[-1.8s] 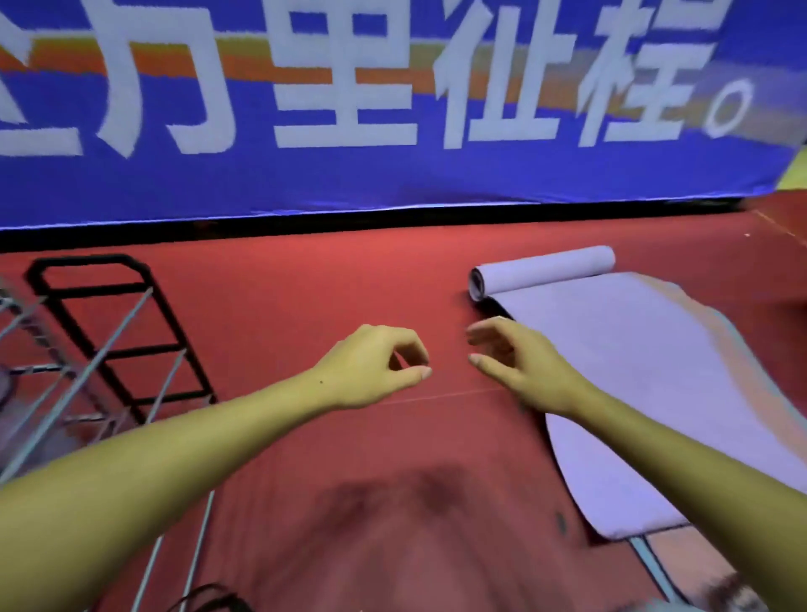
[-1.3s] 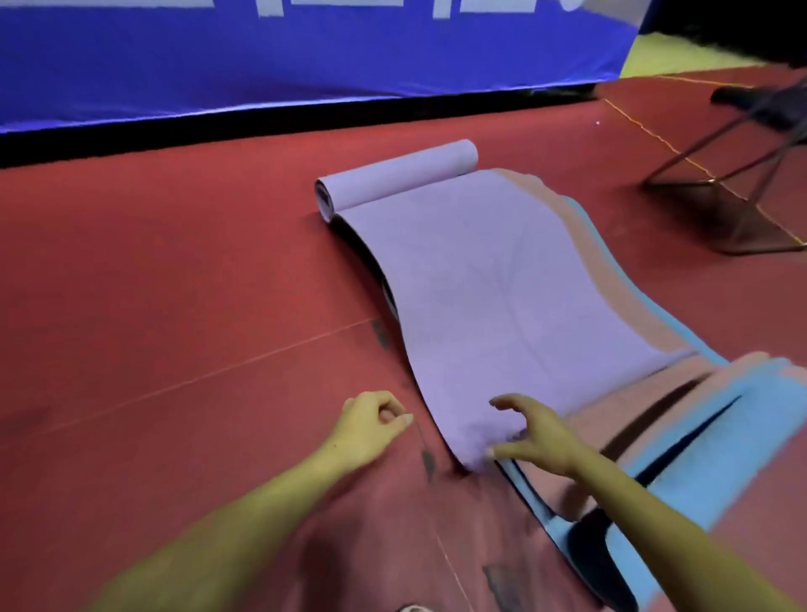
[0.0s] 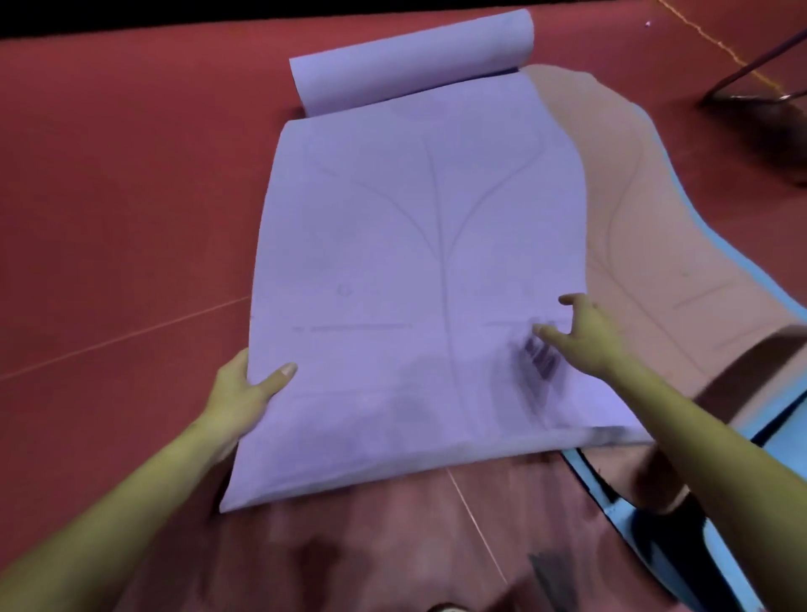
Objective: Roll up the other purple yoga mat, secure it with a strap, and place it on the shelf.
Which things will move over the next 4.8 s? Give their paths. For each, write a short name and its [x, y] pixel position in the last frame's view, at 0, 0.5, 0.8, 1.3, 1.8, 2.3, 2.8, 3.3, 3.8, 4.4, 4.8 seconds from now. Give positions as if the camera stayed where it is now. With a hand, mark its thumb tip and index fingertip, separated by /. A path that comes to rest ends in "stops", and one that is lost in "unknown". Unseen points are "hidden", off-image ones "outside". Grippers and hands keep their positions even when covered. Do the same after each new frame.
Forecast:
purple yoga mat: [426, 259] [418, 245] [418, 244] [352, 264] [268, 288] [133, 335] [207, 320] [203, 310] [196, 370] [163, 424] [181, 419]
left hand: [292, 370]/[283, 352] [280, 230]/[242, 226] [265, 204]/[245, 196] [193, 274]/[183, 265] [97, 349]/[85, 343] unknown
right hand: [534, 332]/[562, 303] [568, 317]/[589, 332] [582, 283]/[596, 310] [506, 249]/[536, 241] [426, 278]/[458, 240] [280, 288]/[312, 248] [375, 309]/[402, 289] [348, 321]/[365, 295] [323, 411]/[341, 364] outside outside

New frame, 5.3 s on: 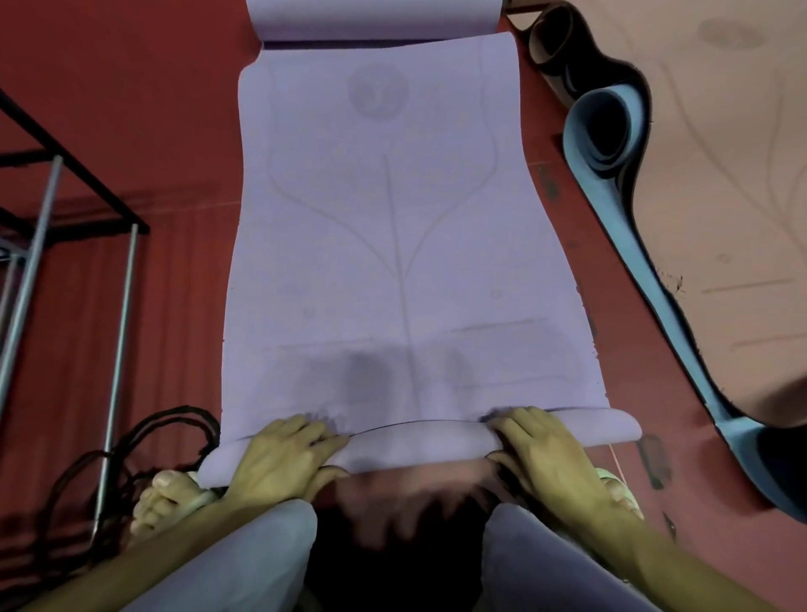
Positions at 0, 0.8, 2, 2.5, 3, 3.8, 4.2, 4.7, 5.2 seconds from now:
purple yoga mat: [397, 246] [399, 255] [399, 262] [399, 266] [400, 263] [397, 256] [396, 262] [395, 258] [395, 250]
left hand: [348, 470]/[345, 439] [348, 451]/[352, 446] [350, 432]/[310, 439] [349, 430]/[326, 426] [349, 454]/[325, 431] [344, 424]/[318, 422] [343, 427]/[320, 419] [348, 434]/[342, 428] [354, 430]/[342, 408]
right hand: [490, 450]/[486, 422] [501, 446]/[487, 428] [496, 428]/[510, 434] [491, 426]/[507, 423] [488, 422]/[504, 421] [490, 423]/[498, 413] [486, 423]/[490, 412] [479, 419]/[498, 402] [476, 432]/[493, 406]

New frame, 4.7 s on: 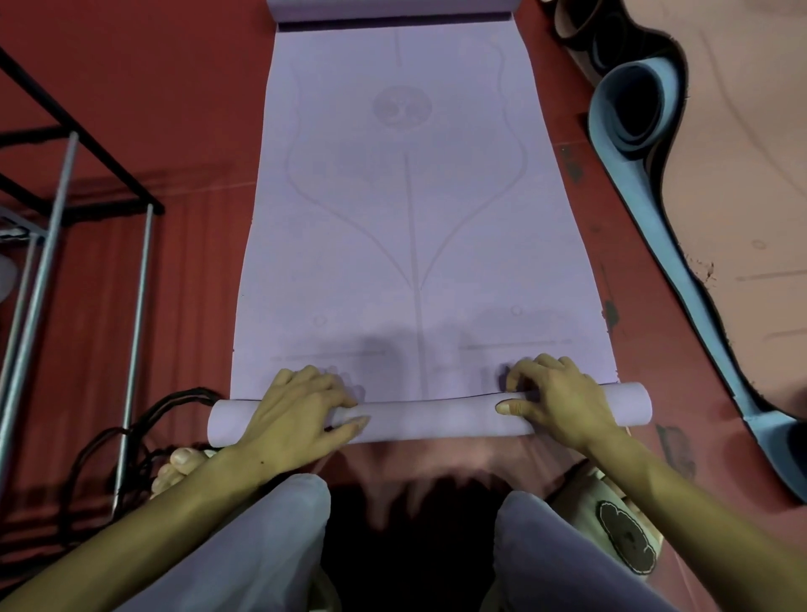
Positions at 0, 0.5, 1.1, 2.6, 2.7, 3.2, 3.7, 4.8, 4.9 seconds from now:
purple yoga mat: [412, 240] [412, 232] [412, 228] [410, 218] [410, 218] [409, 211] [409, 214] stops
left hand: [363, 417]/[356, 411] [369, 414]/[356, 392] [367, 392]/[342, 378] [358, 383]/[344, 357] [355, 386]/[343, 354] [330, 399]/[331, 350] [344, 375]/[347, 342] [331, 356]/[331, 357] [332, 359]/[329, 361]
right hand: [495, 406]/[515, 389] [493, 419]/[510, 394] [496, 404]/[502, 380] [500, 376]/[511, 357] [501, 375]/[510, 355] [504, 374]/[506, 333] [503, 369]/[499, 344] [513, 356]/[512, 340] [519, 356]/[514, 347]

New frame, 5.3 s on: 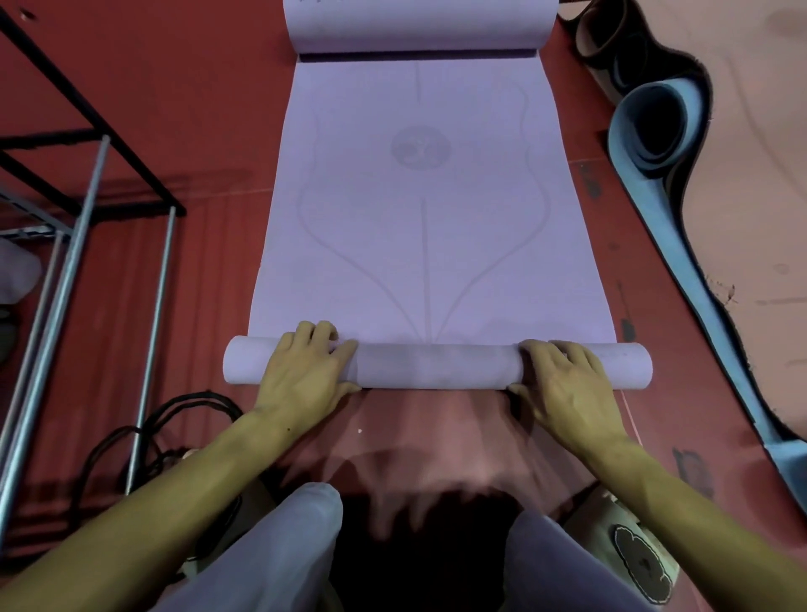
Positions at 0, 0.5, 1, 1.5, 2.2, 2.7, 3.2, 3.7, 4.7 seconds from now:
purple yoga mat: [425, 221] [425, 218] [425, 215] [424, 243] [423, 239] [423, 236] [423, 233] [422, 230] [422, 220]
left hand: [352, 393]/[344, 349] [358, 370]/[349, 337] [345, 371]/[351, 326] [340, 412]/[363, 364] [344, 386]/[350, 347] [340, 363]/[346, 346] [363, 373]/[354, 345] [349, 391]/[345, 342] [344, 365]/[332, 327]
right hand: [514, 387]/[529, 352] [518, 372]/[527, 343] [508, 363]/[524, 334] [511, 415]/[512, 373] [513, 402]/[518, 361] [513, 375]/[519, 357] [503, 377]/[517, 351] [511, 389]/[526, 353] [511, 364]/[530, 342]

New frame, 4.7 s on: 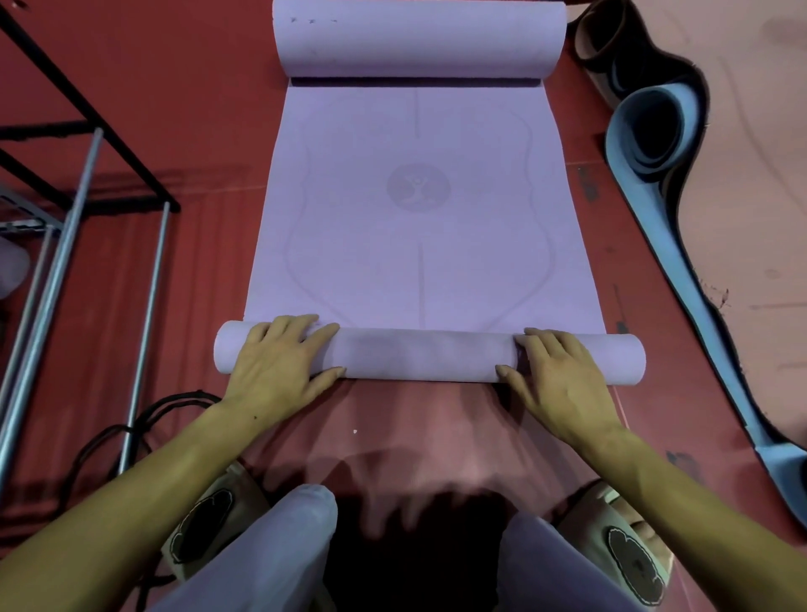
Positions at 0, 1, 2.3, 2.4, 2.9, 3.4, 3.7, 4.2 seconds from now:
purple yoga mat: [420, 221] [419, 220] [422, 238] [421, 237] [421, 233] stops
left hand: [340, 366]/[328, 327] [331, 370]/[331, 322] [329, 352]/[334, 331] [331, 347]/[337, 327] [331, 333]/[327, 327] [358, 378]/[331, 325] [338, 375]/[331, 314] [340, 371]/[332, 318]
right hand: [507, 366]/[526, 344] [512, 366]/[532, 342] [515, 358]/[529, 346] [518, 355]/[531, 347] [498, 383]/[530, 352] [490, 374]/[525, 333] [498, 386]/[530, 321] [521, 382]/[528, 332]

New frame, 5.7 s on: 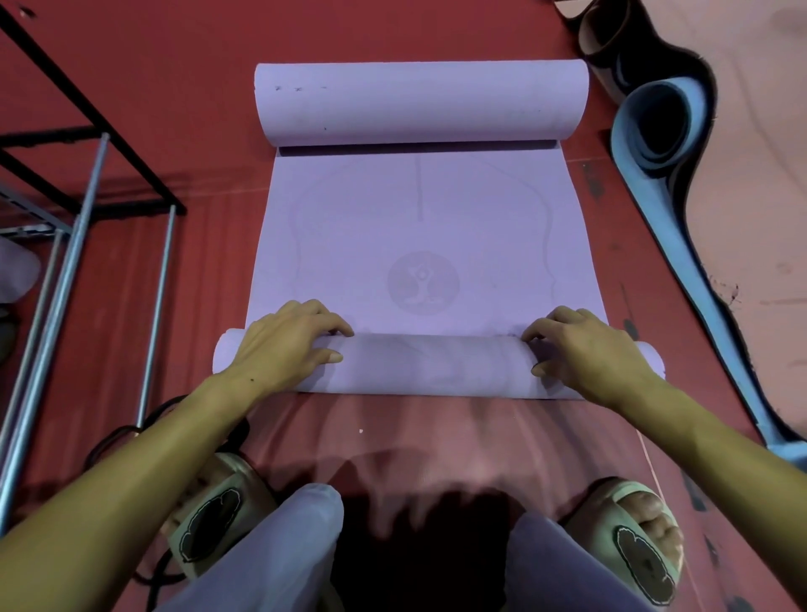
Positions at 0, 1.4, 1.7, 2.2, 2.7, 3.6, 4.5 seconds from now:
purple yoga mat: [424, 250] [423, 234] [423, 231] [423, 248] [421, 281] [422, 260] [422, 247]
left hand: [342, 353]/[351, 330] [351, 375]/[346, 321] [337, 378]/[342, 308] [336, 392]/[347, 329] [324, 411]/[352, 354] [332, 334]/[337, 313] [353, 346]/[338, 307]
right hand: [537, 366]/[526, 336] [515, 383]/[526, 323] [522, 382]/[527, 309] [528, 396]/[527, 339] [533, 419]/[510, 359] [534, 345]/[533, 331] [514, 350]/[526, 315]

